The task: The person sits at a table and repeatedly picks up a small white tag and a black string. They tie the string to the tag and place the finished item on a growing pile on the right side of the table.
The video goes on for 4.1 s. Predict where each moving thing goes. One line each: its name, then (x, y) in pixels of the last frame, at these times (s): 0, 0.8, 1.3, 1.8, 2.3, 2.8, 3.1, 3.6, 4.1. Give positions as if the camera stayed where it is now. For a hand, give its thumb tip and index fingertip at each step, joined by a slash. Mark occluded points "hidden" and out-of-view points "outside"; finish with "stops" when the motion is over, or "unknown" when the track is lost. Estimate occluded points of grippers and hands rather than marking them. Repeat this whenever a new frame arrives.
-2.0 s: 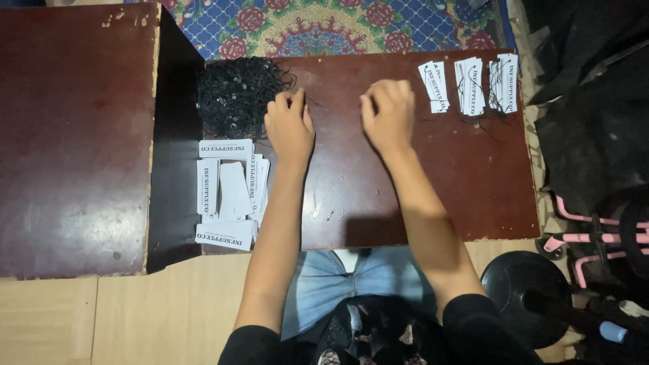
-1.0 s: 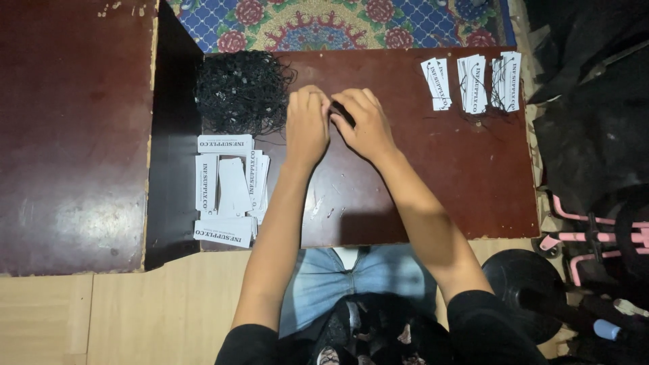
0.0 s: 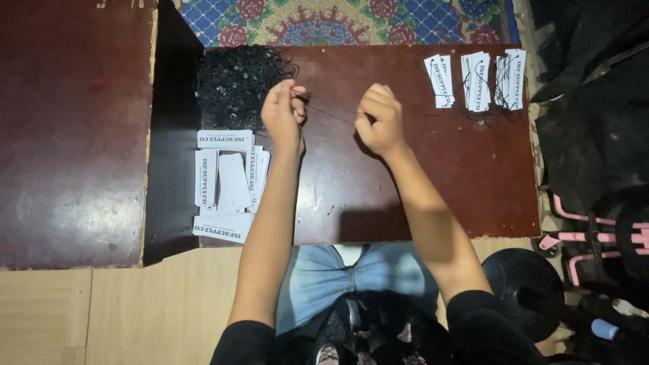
black string: (330, 115) (389, 101) (351, 107) (347, 111) (346, 110) (364, 126) (364, 125) (363, 124) (351, 117)
white printed tag: (253, 170) (253, 170) (253, 170) (253, 170) (253, 170) (253, 170) (253, 171) (272, 154) (364, 88)
left hand: (285, 85)/(293, 83) (273, 88)/(271, 73) (335, 102)/(341, 82) (347, 110)/(351, 102) (343, 105)/(346, 102) (337, 100)/(336, 104) (337, 100)/(336, 103) (338, 101)/(336, 101) (335, 98)/(337, 95)
right hand: (360, 112)/(365, 122) (389, 95)/(389, 110) (353, 102)/(348, 94) (345, 104)/(351, 114) (348, 98)/(350, 105) (248, 170)/(260, 154) (253, 174)/(261, 149) (274, 149)/(275, 137) (374, 78)/(379, 65)

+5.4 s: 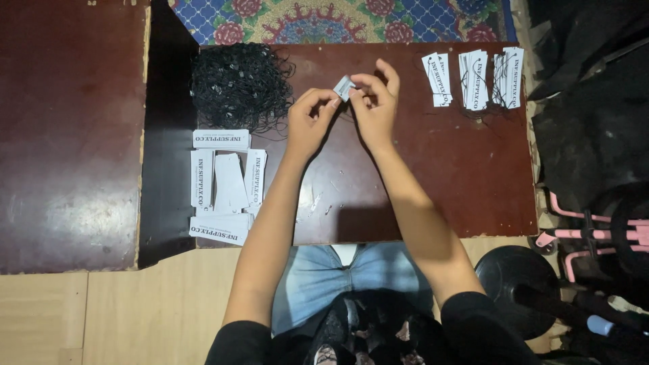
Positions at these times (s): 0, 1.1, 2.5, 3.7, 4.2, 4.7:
black string: (343, 109) (338, 103) (370, 94) (341, 109) (325, 99) (383, 66)
white printed tag: (347, 88) (347, 83) (351, 110) (323, 96) (320, 99) (382, 58)
left hand: (335, 100)/(340, 102) (334, 96)/(336, 96) (367, 132)/(349, 113) (317, 89)/(310, 78) (313, 90)/(307, 77) (322, 95)/(326, 82)
right hand: (353, 91)/(352, 81) (341, 97)/(341, 101) (393, 71)/(390, 73) (367, 92)/(366, 89) (317, 116)/(329, 102) (368, 84)/(384, 74)

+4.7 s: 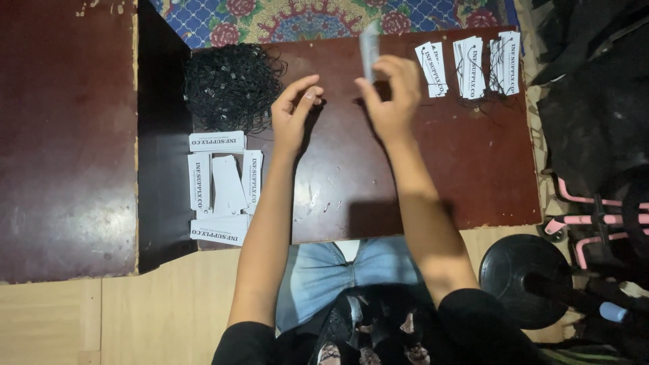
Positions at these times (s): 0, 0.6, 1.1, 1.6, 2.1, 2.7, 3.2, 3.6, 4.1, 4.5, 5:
black string: (371, 59) (441, 56) (433, 57) (427, 53) (431, 54) (433, 65) stops
white printed tag: (370, 51) (440, 57) (434, 63) (435, 61) (435, 61) (435, 70) stops
black string: hidden hidden hidden hidden hidden hidden hidden hidden (282, 93) (310, 97) (305, 95)
left hand: (312, 91)/(316, 78) (316, 93)/(322, 86) (318, 93)/(322, 88) (318, 93)/(322, 87) (318, 94)/(322, 88) (277, 89)/(277, 83) (286, 99)/(286, 98) (286, 87)/(282, 85) (284, 88)/(284, 90) (319, 93)/(313, 100) (322, 92)/(326, 121)
right hand: (358, 78)/(373, 67) (432, 77)/(442, 72) (418, 67)/(435, 68) (429, 61)/(436, 63) (429, 62)/(438, 62) (328, 104)/(329, 90) (321, 113)/(319, 102) (321, 114)/(319, 102) (321, 113)/(319, 100) (326, 101)/(323, 87) (328, 100)/(328, 97)

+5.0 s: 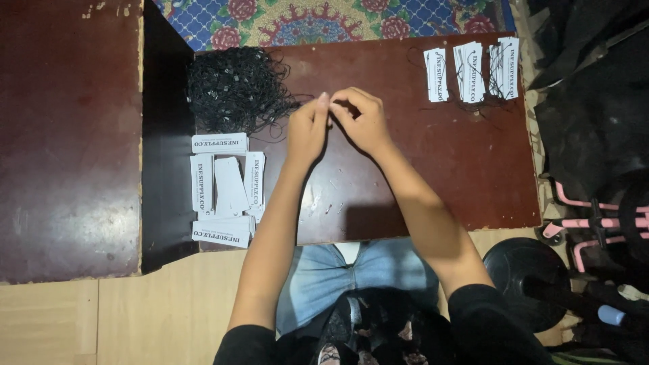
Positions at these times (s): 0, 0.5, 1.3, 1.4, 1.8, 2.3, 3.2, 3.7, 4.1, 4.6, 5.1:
black string: (308, 98) (320, 107) (319, 101) (326, 107) (329, 122) stops
white printed tag: (255, 178) (255, 178) (255, 178) (255, 178) (255, 178) (249, 187) (232, 175) (296, 121) (357, 80) (335, 98) (348, 93)
left hand: (325, 96)/(328, 125) (270, 88)/(280, 84) (313, 88)/(316, 86) (325, 99)/(325, 96) (326, 95)/(322, 95) (326, 98)/(324, 97) (325, 97)/(323, 97) (309, 102)/(311, 100) (324, 96)/(328, 89) (325, 99)/(331, 92) (329, 102)/(331, 96)
right hand: (331, 103)/(331, 101) (345, 98)/(345, 98) (332, 119)/(337, 115) (325, 116)/(330, 112) (245, 163)/(249, 153) (239, 185)/(225, 156) (232, 158)/(218, 155) (297, 101)/(281, 86) (360, 81)/(358, 81) (339, 99)/(336, 100) (340, 96)/(336, 104)

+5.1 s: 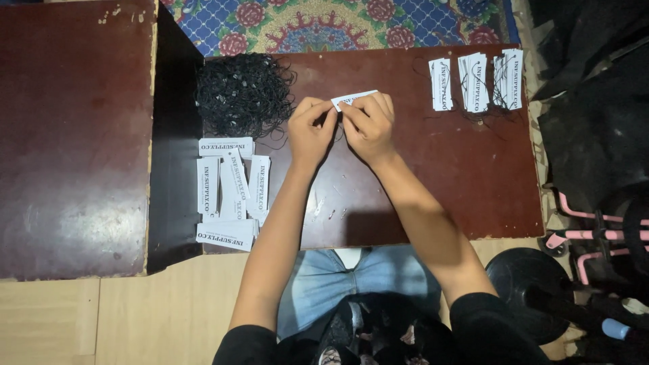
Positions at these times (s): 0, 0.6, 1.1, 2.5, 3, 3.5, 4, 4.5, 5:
black string: (337, 124) (337, 119) (342, 117) (342, 121) (346, 111) (345, 104) (355, 104) (357, 111) (341, 122)
white printed tag: (354, 100) (343, 106) (349, 108) (349, 110) (354, 112) (354, 114) (338, 114) (329, 110) (326, 101)
left hand: (335, 109)/(337, 103) (338, 108)/(340, 101) (340, 110)/(343, 102) (339, 106)/(346, 114) (342, 107)/(347, 116) (340, 108)/(338, 109) (318, 99)/(320, 101) (305, 94)/(309, 96) (304, 94)/(307, 96)
right hand: (346, 103)/(341, 111) (347, 107)/(342, 105) (345, 105)/(345, 98) (348, 106)/(344, 101) (351, 104)/(350, 107) (356, 104)/(356, 106) (381, 107)/(378, 114) (403, 129)/(400, 131) (353, 122)/(349, 114)

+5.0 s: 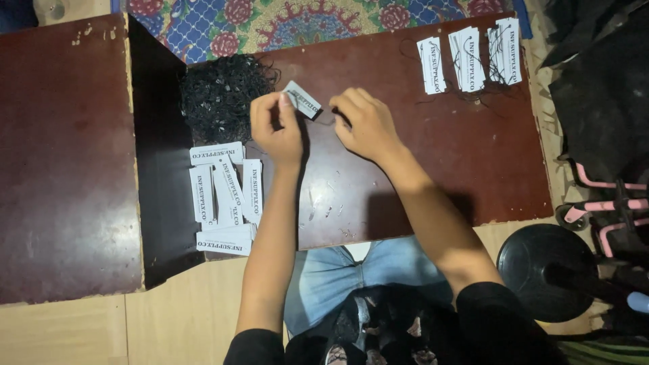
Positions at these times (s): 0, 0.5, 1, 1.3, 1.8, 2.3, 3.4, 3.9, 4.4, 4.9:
black string: (320, 121) (321, 106) (456, 57) (442, 52) (429, 64) stops
white printed tag: (303, 100) (325, 103) (456, 54) (441, 54) (430, 65) stops
black string: hidden hidden hidden hidden hidden hidden (303, 106) (315, 104) (332, 100) (314, 127)
left hand: (281, 95)/(285, 97) (318, 107)/(317, 111) (309, 109)/(315, 103) (310, 105)/(315, 102) (265, 95)/(267, 88) (273, 104)/(270, 98) (325, 105)/(323, 108) (280, 96)/(279, 98) (336, 119)/(339, 119) (286, 95)/(292, 94)
right hand: (338, 117)/(333, 109) (325, 114)/(331, 112) (452, 58)/(453, 53) (435, 59)/(438, 57) (386, 70)/(388, 69) (353, 89)/(357, 88) (331, 108)/(327, 106) (342, 94)/(337, 94) (349, 90)/(342, 91) (325, 134)/(330, 142)

